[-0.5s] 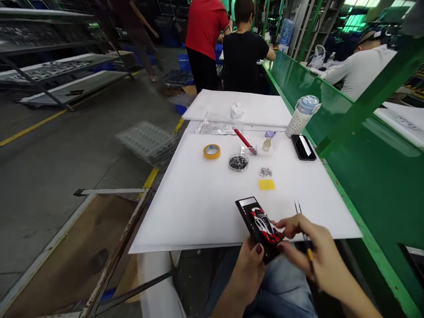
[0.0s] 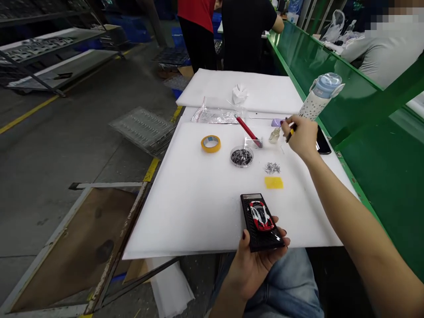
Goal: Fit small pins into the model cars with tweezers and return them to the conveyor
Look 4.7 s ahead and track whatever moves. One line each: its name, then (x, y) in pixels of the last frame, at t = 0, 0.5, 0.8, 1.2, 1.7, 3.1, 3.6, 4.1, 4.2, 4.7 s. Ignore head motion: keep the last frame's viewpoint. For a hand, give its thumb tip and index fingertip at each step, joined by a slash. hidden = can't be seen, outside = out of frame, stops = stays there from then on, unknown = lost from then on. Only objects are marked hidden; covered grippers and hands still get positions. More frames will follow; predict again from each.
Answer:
black tweezers with yellow band: (291, 133) (323, 200) (309, 203) (308, 203) (322, 201) (296, 147) (297, 147) (302, 151) (303, 153) (312, 159)
thin glue applicator needle: (282, 124) (281, 201) (278, 199) (278, 200) (281, 196) (282, 125) stops
tiny pin: hidden hidden hidden hidden hidden hidden hidden (279, 158) (279, 159) (286, 172)
right hand: (284, 121)/(283, 128) (298, 174)/(305, 188) (286, 181)/(294, 193) (285, 185)/(293, 193) (301, 173)/(306, 183) (280, 153)/(287, 153) (281, 153)/(285, 155) (283, 148)/(291, 153) (286, 150)/(292, 156) (292, 162)/(299, 164)

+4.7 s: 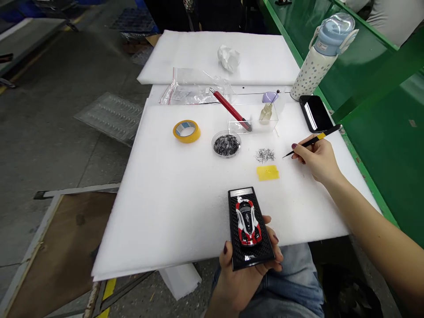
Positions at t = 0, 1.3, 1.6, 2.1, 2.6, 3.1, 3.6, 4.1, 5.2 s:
black tweezers with yellow band: (313, 140) (320, 144) (322, 163) (321, 194) (334, 178) (323, 170) (323, 169) (325, 170) (311, 181)
tiny pin: (282, 158) (285, 157) (281, 166) (283, 171) (284, 176) (285, 179) (285, 179) (286, 179) (272, 170)
right hand: (289, 145)/(297, 148) (289, 145)/(306, 150) (302, 161)/(306, 166) (290, 174)/(303, 187) (300, 173)/(305, 172) (294, 168)/(309, 172) (295, 169)/(310, 173) (296, 169)/(311, 173) (280, 170)/(293, 177)

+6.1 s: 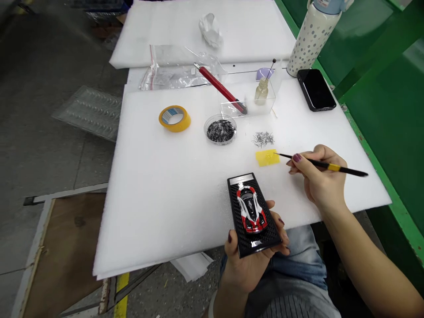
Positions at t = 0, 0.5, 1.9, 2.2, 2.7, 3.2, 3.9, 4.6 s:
red and white model car on black base: (252, 213) (252, 208) (245, 203) stops
black tweezers with yellow band: (323, 165) (313, 209) (296, 202) stops
tiny pin: (275, 153) (256, 193) (250, 187) stops
left hand: (231, 225)/(271, 202) (229, 218)/(262, 201) (217, 207)/(254, 193) (217, 207)/(253, 194) (218, 205)/(254, 194) (217, 208)/(249, 195) (217, 205)/(248, 192) (218, 206)/(248, 188)
right hand: (290, 156)/(305, 166) (281, 203)/(302, 214) (267, 193)/(291, 204) (270, 194)/(290, 204) (269, 194)/(290, 205) (269, 195)/(289, 204) (268, 194)/(289, 204) (266, 194)/(289, 204)

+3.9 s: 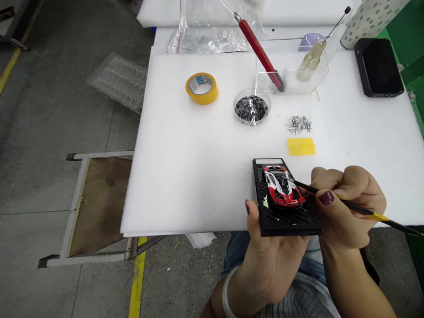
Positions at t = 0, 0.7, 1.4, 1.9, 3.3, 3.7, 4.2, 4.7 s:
black tweezers with yellow band: (357, 208) (357, 207) (357, 206) (359, 205) hidden hidden hidden outside
left hand: (251, 191)/(288, 184) (251, 193)/(286, 178) (251, 192)/(293, 183) (252, 191)/(295, 184) (368, 303)/(292, 210) (373, 309)/(285, 206) (347, 291)/(295, 217) (365, 303)/(306, 230)
right hand: (315, 189)/(340, 206) (313, 189)/(340, 206) (318, 188)/(340, 203) (323, 185)/(344, 200) unknown

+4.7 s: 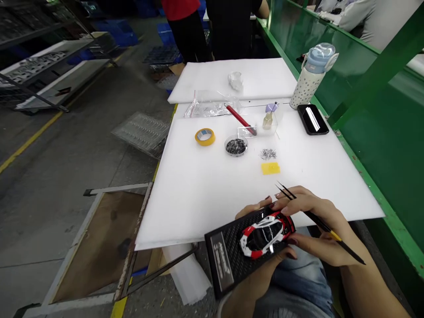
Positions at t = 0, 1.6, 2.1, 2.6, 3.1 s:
red and white model car on black base: (252, 245) outside stops
black tweezers with yellow band: (321, 224) (353, 161) (318, 135) (323, 136) (328, 134)
left hand: (296, 252)/(258, 209) (280, 276)/(273, 269) unknown
right hand: (286, 233)/(282, 218) (327, 149)/(326, 152) (305, 129)/(308, 122) (313, 128)/(316, 124) (319, 125)/(323, 118)

